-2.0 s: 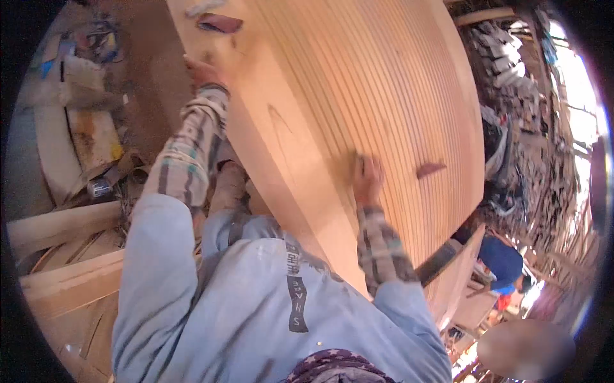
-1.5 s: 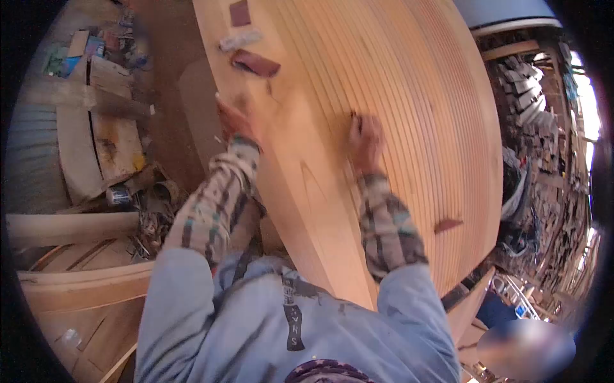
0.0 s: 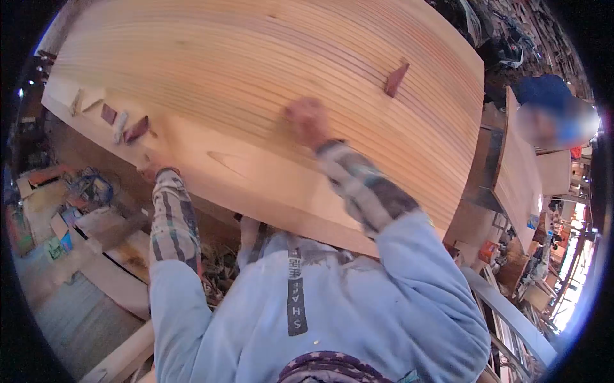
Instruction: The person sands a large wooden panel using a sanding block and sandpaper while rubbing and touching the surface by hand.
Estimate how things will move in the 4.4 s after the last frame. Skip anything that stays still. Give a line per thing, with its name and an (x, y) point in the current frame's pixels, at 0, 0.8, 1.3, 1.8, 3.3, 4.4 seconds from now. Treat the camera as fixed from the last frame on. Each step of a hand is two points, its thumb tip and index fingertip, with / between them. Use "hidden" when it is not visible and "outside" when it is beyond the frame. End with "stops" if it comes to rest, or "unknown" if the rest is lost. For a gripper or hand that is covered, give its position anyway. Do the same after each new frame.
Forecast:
small folded maroon sandpaper piece: (290, 112) (166, 64) (424, 177) (198, 70) (427, 168) (429, 164)
right hand: (290, 113)/(291, 113) (171, 66)/(172, 65) (420, 176)/(421, 173) (201, 74)/(203, 70) (419, 163)/(420, 159) (423, 161)/(424, 159)

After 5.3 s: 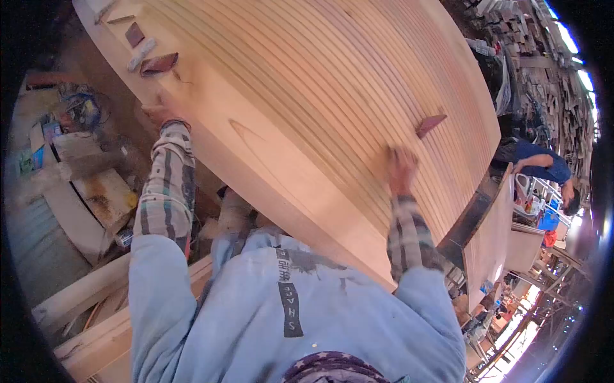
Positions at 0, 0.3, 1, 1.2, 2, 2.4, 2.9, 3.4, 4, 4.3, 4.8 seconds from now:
small folded maroon sandpaper piece: (392, 152) (380, 135) (352, 100) (421, 194) (318, 47) (390, 137) outside (424, 179) outside (388, 121) (320, 37)
right hand: (390, 150)/(392, 147) (379, 134)/(380, 131) (350, 99)/(354, 95) (416, 187)/(417, 185) (321, 53)/(322, 51) (390, 136)/(390, 133) outside (417, 172)/(419, 170) outside (386, 121)/(386, 116) (317, 35)/(319, 33)

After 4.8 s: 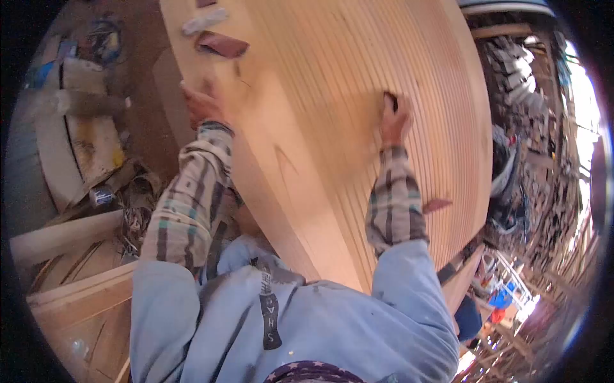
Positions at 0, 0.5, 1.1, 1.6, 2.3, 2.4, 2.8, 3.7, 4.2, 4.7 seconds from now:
small folded maroon sandpaper piece: (390, 100) (408, 179) (360, 26) (415, 180) (410, 171) (398, 112) (411, 163) (398, 104) (407, 126) outside
left hand: (211, 74)/(183, 83) (208, 75)/(187, 82) (211, 82)/(185, 82) (190, 12)/(179, 1) outside outside (298, 1)/outside (306, 0)/outside (307, 1)/outside unknown
right hand: (388, 98)/(390, 95) (405, 177)/(409, 175) (356, 28)/(361, 29) (410, 171)/(410, 174) (409, 169)/(411, 169) (396, 113)/(398, 113) (407, 156)/(410, 158) (400, 100)/(401, 99) (403, 122)/(406, 123) outside

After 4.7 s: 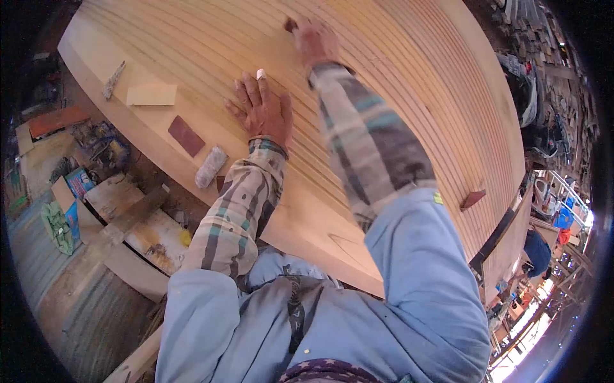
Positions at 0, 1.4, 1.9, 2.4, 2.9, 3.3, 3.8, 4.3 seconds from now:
small folded maroon sandpaper piece: (291, 25) (318, 41) (404, 127) (449, 184) (387, 92) (403, 100) (457, 162) (407, 93)
right hand: (299, 35)/(305, 29) (329, 57)/(327, 45) (404, 131)/(407, 127) (444, 181)/(446, 177) (384, 95)/(388, 90) (402, 100)/(405, 96) (453, 157)/(454, 153) (411, 96)/(415, 90)

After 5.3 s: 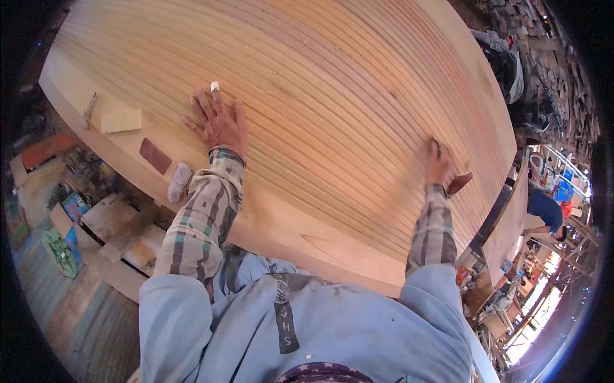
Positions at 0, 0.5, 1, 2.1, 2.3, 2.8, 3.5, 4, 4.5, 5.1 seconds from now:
small folded maroon sandpaper piece: (434, 146) (425, 124) (366, 78) (420, 133) (332, 51) (429, 142) (437, 144) (424, 125) (310, 19) (448, 160)
right hand: (428, 140)/(431, 138) (424, 126)/(426, 126) (376, 86)/(380, 82) (418, 134)/(421, 128) (338, 57)/(340, 52) (425, 140)/(427, 136) (433, 141)/(435, 140) (423, 125)/(425, 119) (314, 25)/(315, 20) (445, 155)/(444, 154)

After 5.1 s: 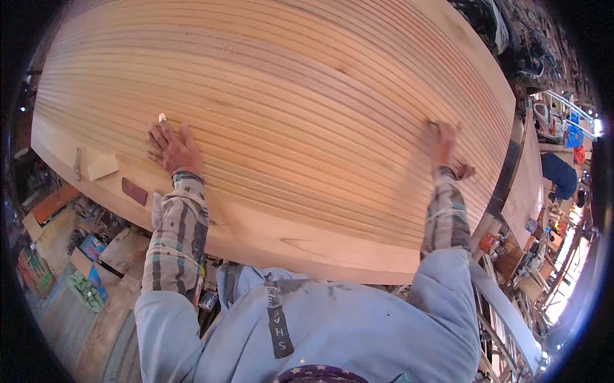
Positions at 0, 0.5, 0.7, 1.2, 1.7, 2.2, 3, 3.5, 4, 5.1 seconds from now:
small folded maroon sandpaper piece: (432, 125) (431, 124) (444, 128) (395, 86) (408, 98) (419, 109) (340, 56) (405, 92) (157, 7) (200, 9)
right hand: (426, 121)/(426, 120) (426, 125)/(427, 123) (442, 127)/(442, 124) (398, 89)/(399, 81) (328, 46)/(326, 40) (422, 110)/(422, 105) (348, 60)/(345, 54) (402, 89)/(403, 86) (164, 8)/(166, 4) (203, 10)/(202, 7)

